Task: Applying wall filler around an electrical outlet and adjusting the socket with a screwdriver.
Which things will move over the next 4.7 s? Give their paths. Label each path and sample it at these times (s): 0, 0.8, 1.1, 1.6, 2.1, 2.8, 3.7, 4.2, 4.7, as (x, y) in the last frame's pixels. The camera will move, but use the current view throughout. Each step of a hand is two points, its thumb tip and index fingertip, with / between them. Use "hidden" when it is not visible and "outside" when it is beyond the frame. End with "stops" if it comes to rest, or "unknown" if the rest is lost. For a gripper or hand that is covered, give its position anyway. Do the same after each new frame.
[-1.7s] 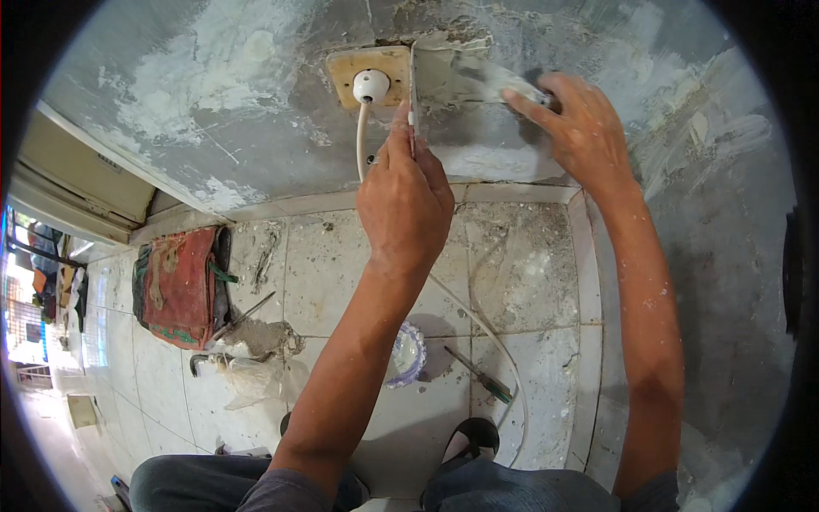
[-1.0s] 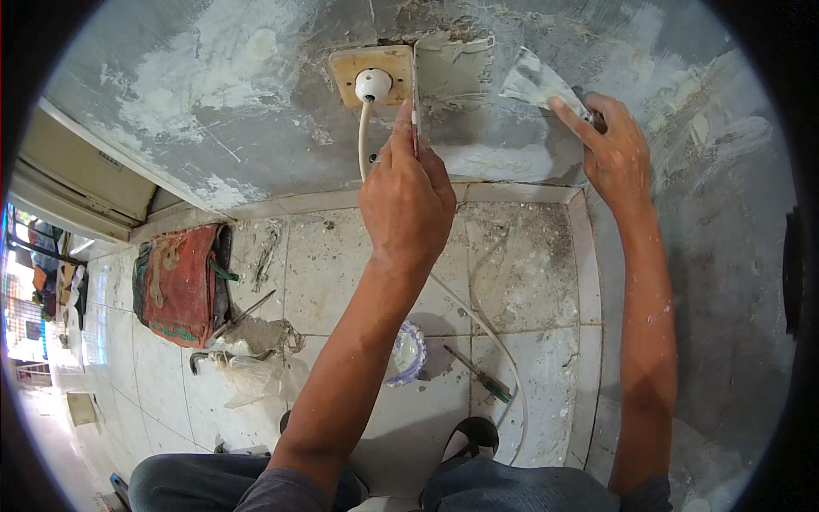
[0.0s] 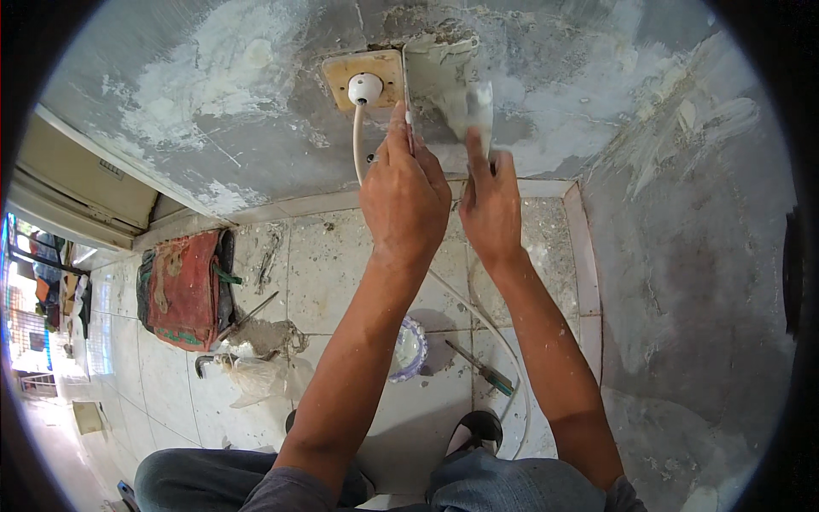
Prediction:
metal putty knife: (471, 118) (469, 142) (471, 133) (460, 143) (455, 144) (461, 123) (480, 115) (475, 125) (454, 132)
right hand: (479, 182)/(476, 132) (466, 203)/(474, 154) (469, 193)/(478, 146) (461, 202)/(466, 153) (457, 200)/(459, 156) (466, 190)/(469, 142) (479, 181)/(485, 129) (477, 186)/(482, 141) (456, 195)/(462, 146)

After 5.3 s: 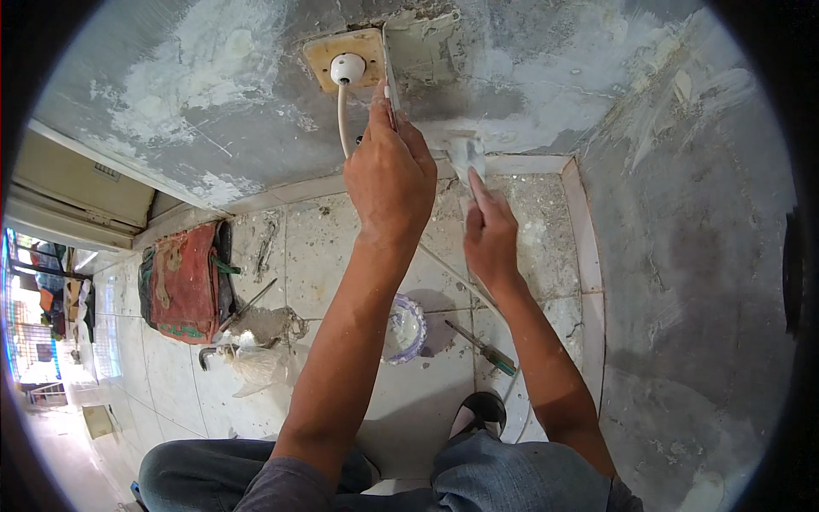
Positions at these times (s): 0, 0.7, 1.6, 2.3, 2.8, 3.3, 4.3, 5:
metal putty knife: (467, 159) (493, 189) (489, 242) (480, 266) (485, 242) (496, 181) (455, 30) (496, 51)
wide red plaster-covered scraper: (389, 74) (435, 244) (400, 258) (424, 236) (445, 251) (424, 239) (368, 188) (368, 216)
left hand: (403, 121)/(381, 89) (396, 229)/(406, 239) (361, 233)/(373, 240) (407, 243)/(412, 254) (428, 257)/(427, 267) (408, 252)/(408, 253) (354, 208)/(357, 209) (348, 225)/(354, 237)
right hand: (472, 210)/(479, 171) (518, 233)/(504, 209) (523, 274)/(502, 255) (513, 305)/(499, 278) (513, 287)/(503, 256) (530, 230)/(524, 195) (507, 82)/(471, 39) (534, 104)/(503, 62)

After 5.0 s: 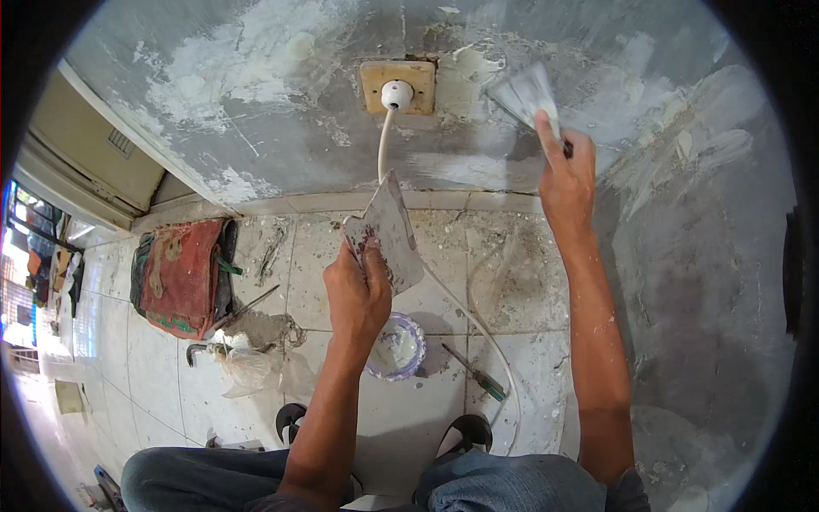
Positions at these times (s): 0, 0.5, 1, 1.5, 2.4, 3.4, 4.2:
metal putty knife: (529, 100) (542, 103) (523, 129) (481, 109) (492, 127) (494, 266) (487, 280)
wide red plaster-covered scraper: (386, 236) (382, 240) (392, 240) (382, 244) (380, 244) (346, 275) (346, 275)
left hand: (372, 241)/(374, 254) (369, 249)/(370, 254) (375, 251)/(377, 258) (367, 252)/(369, 261) (367, 252)/(367, 260) (311, 250)/(296, 250) (383, 130)/(397, 73)
right hand: (553, 152)/(535, 112) (559, 153)/(544, 114) (523, 185)/(521, 141) (470, 168)/(479, 123) (478, 190)/(490, 145) (502, 291)/(505, 263) (450, 127)/(441, 91)

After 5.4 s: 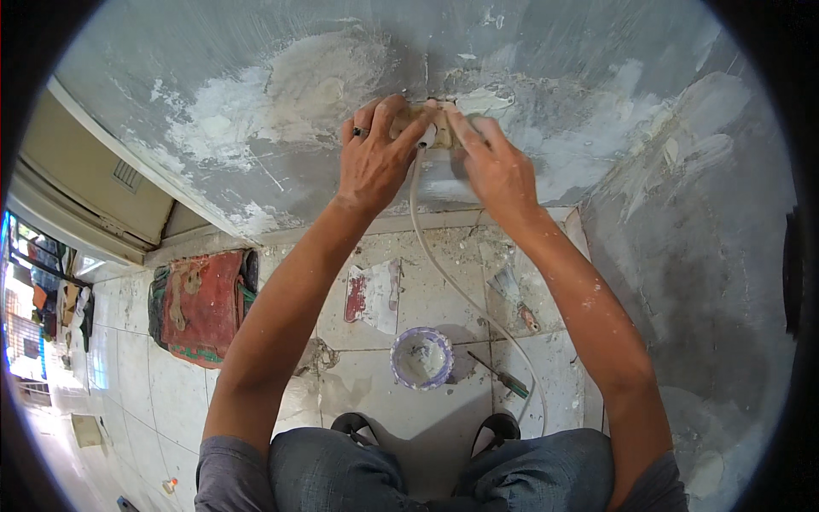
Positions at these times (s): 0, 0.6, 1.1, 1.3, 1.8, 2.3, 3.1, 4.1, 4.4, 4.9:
green-handled screwdriver: (502, 376) (502, 376) (502, 376) (502, 376) (502, 376) (502, 376) (502, 376) (520, 365) (487, 237) (426, 211)
left hand: (410, 148)/(432, 109) (413, 141)/(431, 107) (408, 170)/(385, 135) (407, 161)/(391, 134) (391, 156)/(393, 156) (413, 166)/(426, 179) (426, 192)/(418, 205) (362, 176)/(376, 184) (396, 166)/(416, 179) (410, 170)/(424, 167)
right hand: (470, 153)/(455, 110) (457, 145)/(451, 102) (458, 148)/(452, 104) (456, 146)/(449, 101) (444, 157)/(449, 156) (423, 121)/(412, 154) (430, 124)/(423, 158) (523, 369)/(524, 365) (490, 255)/(489, 246) (435, 219)/(429, 216)

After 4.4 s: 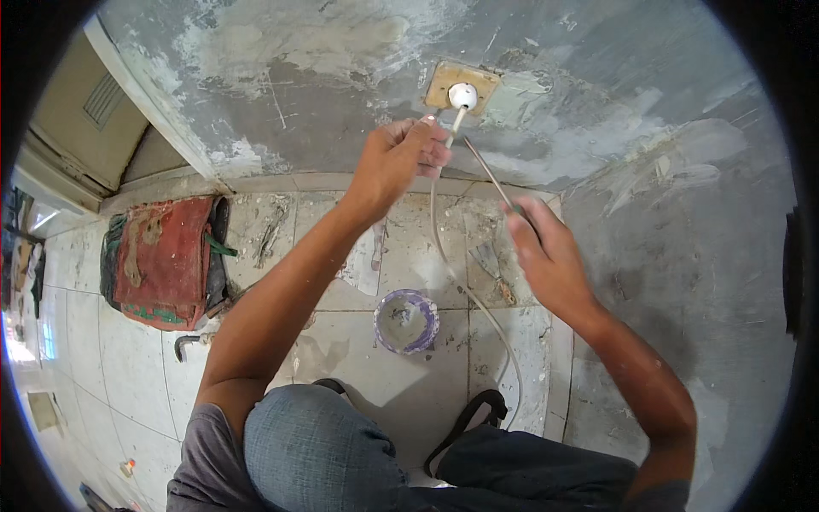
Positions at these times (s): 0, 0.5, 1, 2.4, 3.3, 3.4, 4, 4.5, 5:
green-handled screwdriver: (512, 207) (457, 173) (452, 161) (438, 156) (440, 155) (439, 153) (479, 187) (500, 180) (498, 176)
left hand: (425, 124)/(438, 141) (440, 132)/(446, 132) (446, 128)/(448, 121) (446, 120)/(451, 135) (454, 133)/(449, 146) (454, 131)/(451, 145) (452, 130)/(466, 141) stops
right hand: (506, 225)/(501, 217) (456, 183)/(444, 180) (459, 164)/(443, 177) (442, 159)/(420, 168) (442, 165)/(437, 175) (444, 168)/(427, 180) (473, 201)/(479, 195) (498, 193)/(502, 186) (492, 190)/(497, 181)

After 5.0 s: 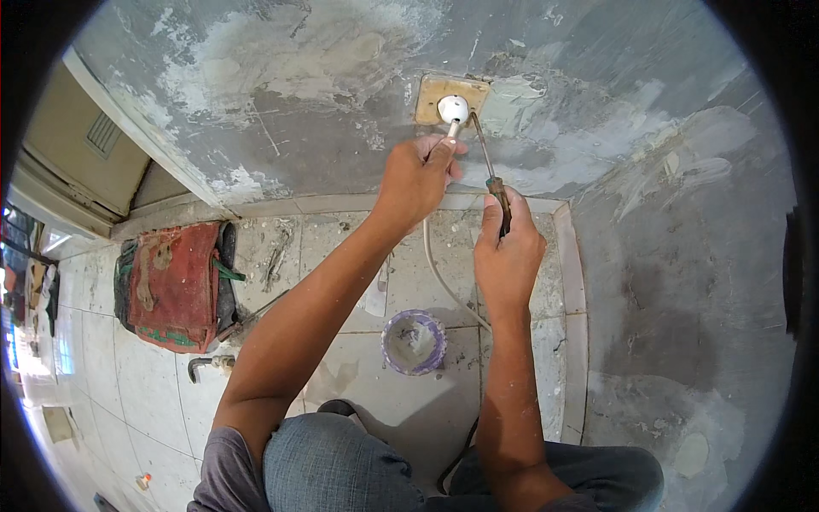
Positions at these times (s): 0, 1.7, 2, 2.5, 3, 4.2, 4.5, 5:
green-handled screwdriver: (496, 188) (493, 171) (484, 154) (475, 176) (485, 171) (501, 212) (510, 216) (519, 197)
white plug with cord: (453, 110) (451, 110) (452, 111) (447, 110) (449, 111) (446, 114) (427, 110) (407, 118)
left hand: (449, 144)/(461, 155) (450, 140)/(458, 150) (448, 143)/(456, 153) (447, 140)/(452, 147) (450, 141)/(454, 152) (424, 144)/(432, 162) (409, 142)/(412, 163) (391, 143)/(386, 168)
right hand: (492, 203)/(497, 193) (506, 166)/(481, 165) (483, 173)/(488, 157) (485, 162)/(471, 160) (482, 167)/(477, 160) (495, 216)/(495, 202) (509, 215)/(504, 206) (522, 199)/(516, 190)

